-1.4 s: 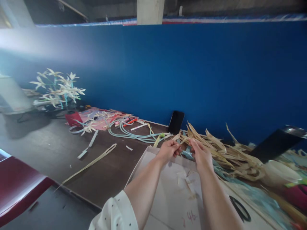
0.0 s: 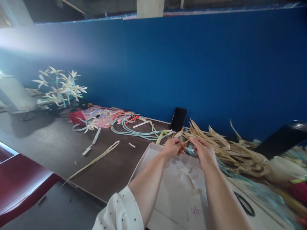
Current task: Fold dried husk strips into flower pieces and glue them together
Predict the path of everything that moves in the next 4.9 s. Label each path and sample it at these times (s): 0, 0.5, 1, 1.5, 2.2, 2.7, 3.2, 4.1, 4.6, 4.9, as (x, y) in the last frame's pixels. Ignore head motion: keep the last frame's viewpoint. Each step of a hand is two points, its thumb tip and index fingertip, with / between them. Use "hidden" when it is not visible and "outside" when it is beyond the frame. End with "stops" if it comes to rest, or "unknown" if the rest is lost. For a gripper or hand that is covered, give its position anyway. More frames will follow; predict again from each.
right hand: (191, 137)/(190, 139) (191, 138)/(191, 139) (193, 139)/(192, 139) (199, 134)/(196, 134) (191, 138)/(199, 131) (194, 136)/(197, 133) (191, 138)/(193, 134) (189, 139)/(191, 135) (198, 136)/(199, 133) (193, 137)/(197, 132)

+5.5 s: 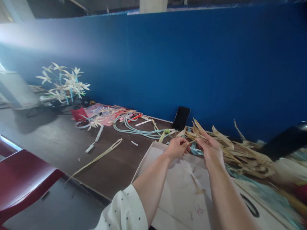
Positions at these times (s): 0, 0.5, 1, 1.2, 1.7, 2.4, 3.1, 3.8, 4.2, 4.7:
thin dried husk strip: (193, 141) (193, 140) (192, 142) (193, 142) (192, 142) (192, 141) (183, 136) (169, 127) (176, 129) (179, 131)
left hand: (190, 144)/(189, 147) (189, 143)/(189, 146) (190, 144)/(189, 147) (189, 143)/(189, 147) (188, 143)/(188, 146) (188, 143)/(187, 146) (183, 138)/(184, 140) (168, 130)/(170, 132) (174, 133)/(176, 134) (177, 135)/(179, 137)
right hand: (197, 137)/(201, 131) (203, 135)/(201, 132) (196, 138)/(200, 132) (196, 138)/(199, 132) (195, 138)/(199, 133) (195, 139)/(198, 133) (205, 137)/(206, 133) (181, 143)/(179, 142) (180, 143)/(178, 141) (192, 138)/(192, 139)

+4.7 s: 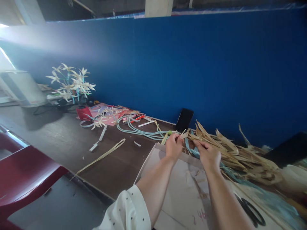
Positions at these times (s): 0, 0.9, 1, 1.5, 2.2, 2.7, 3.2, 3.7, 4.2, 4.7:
thin dried husk strip: (183, 133) (186, 135) (188, 136) (193, 142) stops
left hand: (180, 137)/(182, 139) (185, 137)/(186, 140) (187, 139)/(188, 141) (194, 143)/(192, 147) (194, 144)/(192, 147) (194, 143)/(193, 146) (190, 139)/(191, 140) (195, 144)/(194, 141) (196, 143)/(193, 145) (195, 142)/(193, 144)
right hand: (195, 140)/(196, 142) (201, 140)/(204, 135) (201, 140)/(201, 136) (198, 140)/(196, 137) (198, 140)/(197, 141) (198, 140)/(197, 139) stops

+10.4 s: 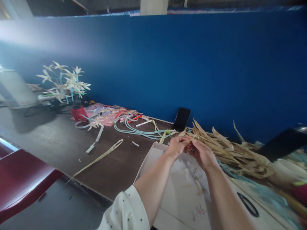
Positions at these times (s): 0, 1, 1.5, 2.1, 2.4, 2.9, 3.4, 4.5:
thin dried husk strip: (192, 139) (190, 139) (190, 140) (191, 140) (190, 140) (189, 140) (188, 139) (188, 135)
left hand: (191, 139)/(189, 143) (191, 142)/(189, 144) (191, 142)/(191, 145) (190, 143)/(191, 145) (189, 143)/(190, 144) (187, 143)/(188, 144) (188, 141)/(189, 143) (185, 135)/(186, 139)
right hand: (193, 139)/(187, 137) (192, 139)/(190, 141) (192, 138)/(191, 141) (192, 138)/(191, 142) (192, 138)/(191, 140) (191, 140)/(187, 138) (190, 138)/(188, 138) (191, 139)/(190, 141)

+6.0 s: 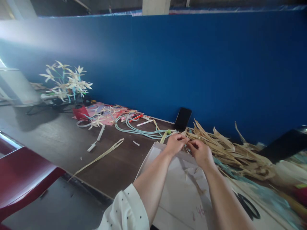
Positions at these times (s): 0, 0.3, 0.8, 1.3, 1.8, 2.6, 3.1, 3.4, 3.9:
thin dried husk strip: (188, 141) (188, 141) (186, 139) (184, 135) (186, 134) (187, 140) (188, 139) (189, 139) (185, 137)
left hand: (188, 139)/(188, 141) (189, 139)/(188, 141) (185, 138)/(185, 140) (183, 135)/(183, 139) (183, 133)/(183, 137) (188, 139)/(187, 141) (188, 138)/(187, 141) (189, 139)/(188, 137) (185, 137)/(185, 139)
right hand: (187, 142)/(188, 147) (186, 142)/(188, 146) (186, 141)/(184, 146) (184, 141)/(181, 142) (196, 137)/(191, 137) (186, 142)/(183, 145) (184, 142)/(185, 147) (186, 142)/(186, 146) (183, 143)/(184, 146)

